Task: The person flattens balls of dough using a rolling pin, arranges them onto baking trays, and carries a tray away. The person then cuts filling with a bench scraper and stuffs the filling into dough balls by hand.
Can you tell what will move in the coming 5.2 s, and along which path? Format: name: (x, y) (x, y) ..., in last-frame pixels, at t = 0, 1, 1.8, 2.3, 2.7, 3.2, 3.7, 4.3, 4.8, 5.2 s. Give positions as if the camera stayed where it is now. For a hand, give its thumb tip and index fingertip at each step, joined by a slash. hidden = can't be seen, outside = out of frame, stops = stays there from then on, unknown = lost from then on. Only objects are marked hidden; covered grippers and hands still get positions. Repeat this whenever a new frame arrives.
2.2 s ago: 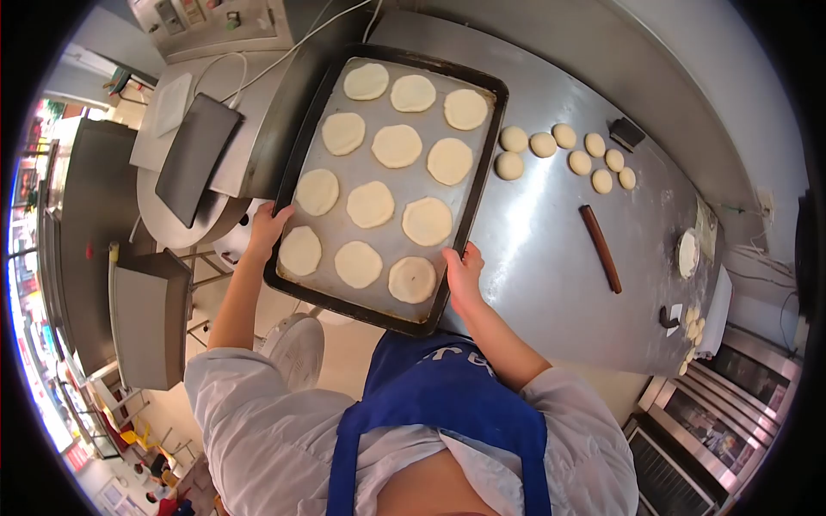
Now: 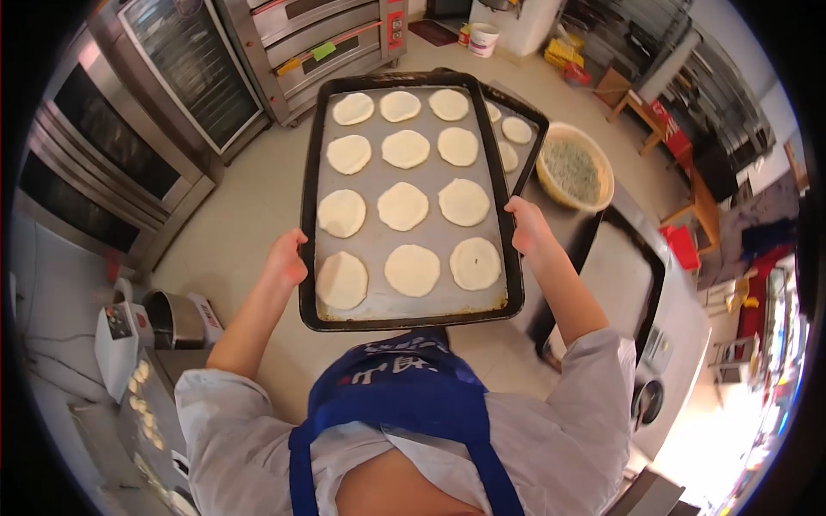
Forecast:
black baking tray of flattened dough rounds: (407, 200) (382, 214) hidden hidden hidden hidden hidden hidden hidden hidden
left hand: (297, 248)/(302, 246) (287, 400)/(285, 398) outside outside outside outside outside outside outside outside
right hand: (512, 213)/(505, 212) (334, 203)/(323, 184) outside outside outside outside outside outside outside outside

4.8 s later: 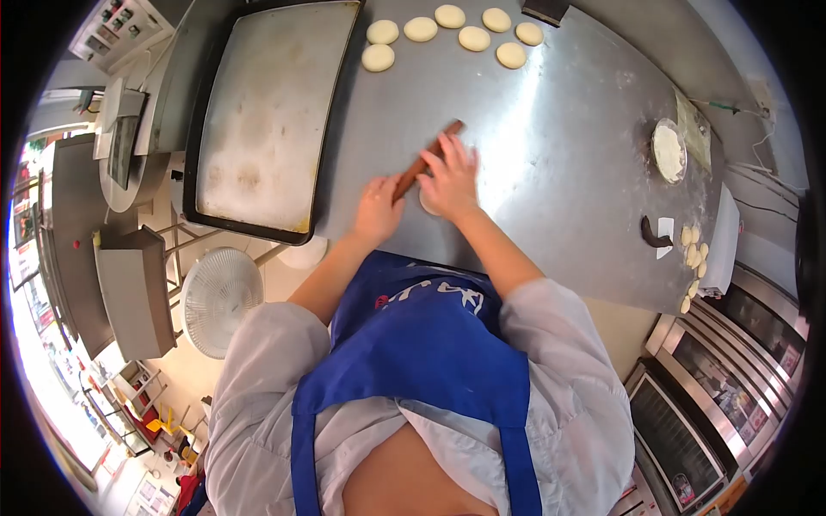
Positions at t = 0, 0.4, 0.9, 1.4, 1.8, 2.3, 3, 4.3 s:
wooden rolling pin: (421, 165) (440, 169) (433, 168) (438, 243) (436, 213) (435, 212) (456, 216) (448, 209)
dough ball: (432, 200) (441, 190) (440, 194) (440, 201) (433, 198) (435, 196) (440, 196) (289, 189)
left hand: (399, 202)/(398, 174) (422, 154)/(409, 122) (429, 151)/(426, 131) (442, 192)/(429, 174) (417, 209)/(409, 170) (415, 219)/(412, 178) (435, 195)/(433, 184) (306, 181)/(291, 156)
right hand: (421, 179)/(429, 154) (459, 154)/(473, 148) (460, 154)/(475, 128) (470, 237)/(471, 227) (462, 220)/(465, 198) (450, 223)/(463, 188) (475, 226)/(480, 212) (480, 222)/(491, 202)

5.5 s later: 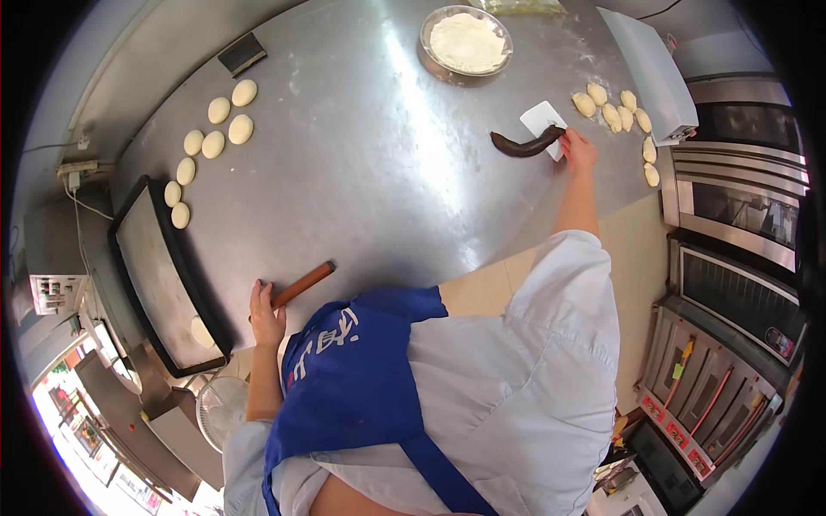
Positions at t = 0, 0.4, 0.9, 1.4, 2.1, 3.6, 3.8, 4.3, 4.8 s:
wooden rolling pin: (294, 289) (293, 288) (285, 285) (274, 311) (264, 303) (282, 284) (256, 263) (257, 262) (302, 309)
dough ball: (181, 215) (181, 215) (181, 215) (181, 215) (187, 243) (274, 281) (266, 278) (271, 279) (277, 281)
left hand: (279, 307)/(269, 284) (278, 304)/(269, 284) (283, 303)/(278, 289) (273, 323)/(265, 305) (269, 319)/(255, 303) (270, 295)/(249, 277) (247, 259)/(221, 242) (256, 255)/(240, 240) (267, 275)/(274, 270)
right hand: (567, 127)/(566, 128) (573, 126)/(570, 128) (213, 310)/(215, 305) (227, 351)/(210, 334) (186, 247)/(184, 229) (292, 281)/(291, 262) (257, 249)/(253, 226) (263, 248)/(251, 219) (318, 297)/(310, 288)

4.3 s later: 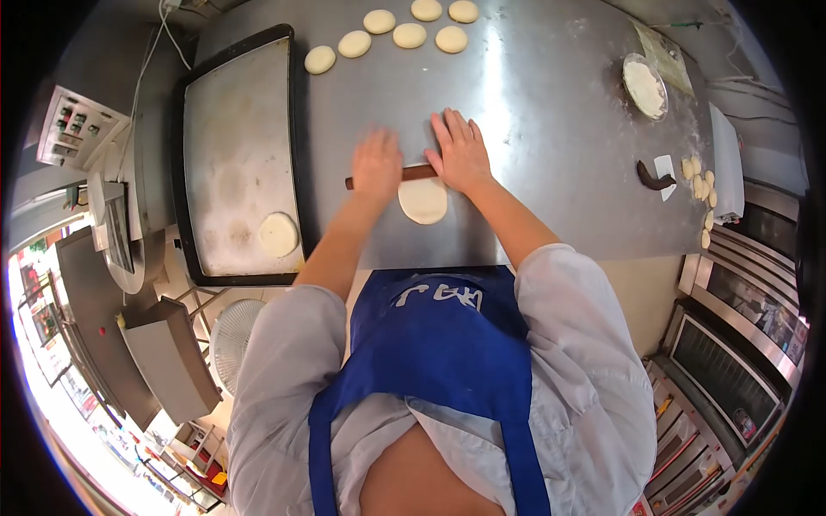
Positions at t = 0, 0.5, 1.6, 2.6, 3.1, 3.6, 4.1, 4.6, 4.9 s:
wooden rolling pin: (412, 173) (442, 242) (414, 198) (429, 230) (427, 222) (422, 221) (380, 202) (383, 184) (380, 190)
dough ball: (422, 197) (436, 201) (411, 196) (274, 228) (246, 236) (240, 243) stops
dough ball: (320, 59) (320, 59) (320, 59) (320, 59) (320, 59) (320, 59) (352, 137) hidden hidden
left hand: (406, 166)/(397, 141) (432, 189)/(433, 189) (393, 207)/(381, 178) (246, 233)/(256, 219) (239, 232)/(225, 231) (414, 231)/(421, 210) (383, 221)/(372, 196) (376, 211)/(367, 187) (368, 221)/(359, 197)
right hand: (430, 161)/(438, 125) (466, 235)/(464, 222) (426, 200)/(428, 163) (457, 220)/(451, 211) (455, 222)/(451, 207) (334, 65)/(341, 50) (352, 144)/(350, 130) (406, 205)/(417, 198) (397, 210)/(405, 186)

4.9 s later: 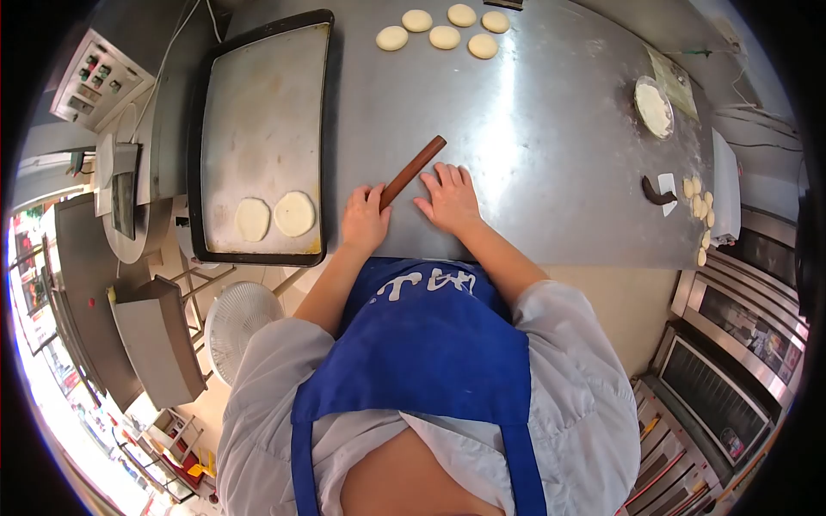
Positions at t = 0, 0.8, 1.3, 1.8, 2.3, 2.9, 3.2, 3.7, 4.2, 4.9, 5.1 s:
wooden rolling pin: (403, 179) (452, 185) (446, 179) (460, 222) (436, 195) (432, 210) (445, 224) (453, 205) (447, 204) (443, 215) (444, 212)
dough ball: hidden (451, 193) (449, 193) (462, 198) (430, 193) (439, 187) (435, 208) (224, 215) (225, 220) (217, 222) (217, 222)
left hand: (387, 209)/(381, 184) (432, 180)/(416, 149) (428, 177)/(419, 147) (460, 196)/(449, 191) (418, 201)/(398, 164) (434, 184)/(428, 170) (430, 204)/(423, 194) (208, 209)/(219, 201) (217, 214)/(214, 212) (412, 222)/(415, 192) (429, 220)/(435, 202)
right hand: (418, 199)/(428, 177) (469, 173)/(482, 160) (464, 167)/(475, 138) (480, 226)/(481, 209) (464, 206)/(462, 186) (459, 216)/(458, 185) (474, 220)/(474, 206) (479, 214)/(483, 200) (475, 215)/(480, 198) (393, 34)/(397, 21) (396, 64)/(399, 51)

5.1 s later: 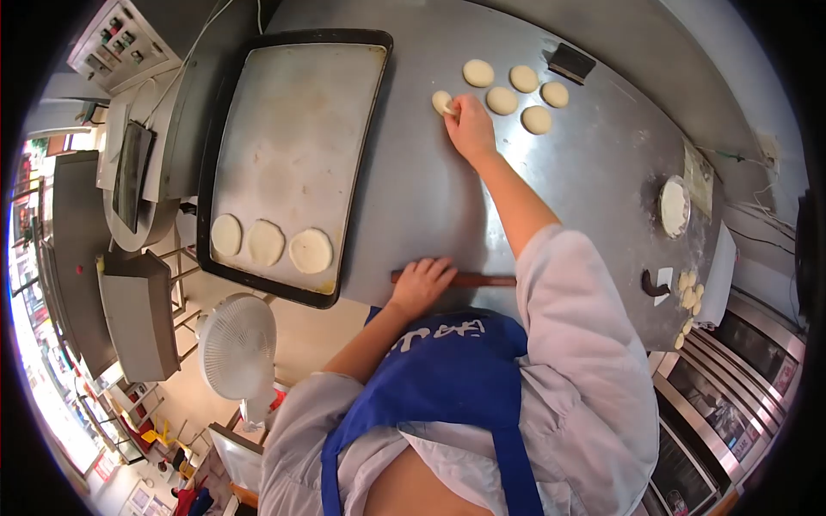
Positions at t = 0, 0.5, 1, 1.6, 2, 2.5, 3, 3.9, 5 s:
wooden rolling pin: (458, 279) (435, 218) (428, 224) (464, 248) (469, 270) (468, 280) (472, 282) (462, 274) (465, 276)
dough ball: (443, 102) hidden hidden (466, 257) (467, 257) (470, 259) (454, 262) (458, 257) (327, 188)
left hand: (441, 283)/(451, 268) (415, 241)/(415, 218) (409, 253)/(406, 230) (443, 248)/(430, 211) (448, 291)/(452, 252) (464, 259)/(458, 244) (470, 233)/(467, 207) (448, 253)/(441, 242) (324, 175)/(310, 158)
right hand: (446, 117)/(453, 104) (448, 261)/(459, 258) (437, 239)/(463, 207) (481, 235)/(495, 215) (489, 281)/(496, 255) (490, 289)/(495, 272) (501, 286)/(506, 277) (482, 289)/(489, 266) (485, 286)/(495, 267)

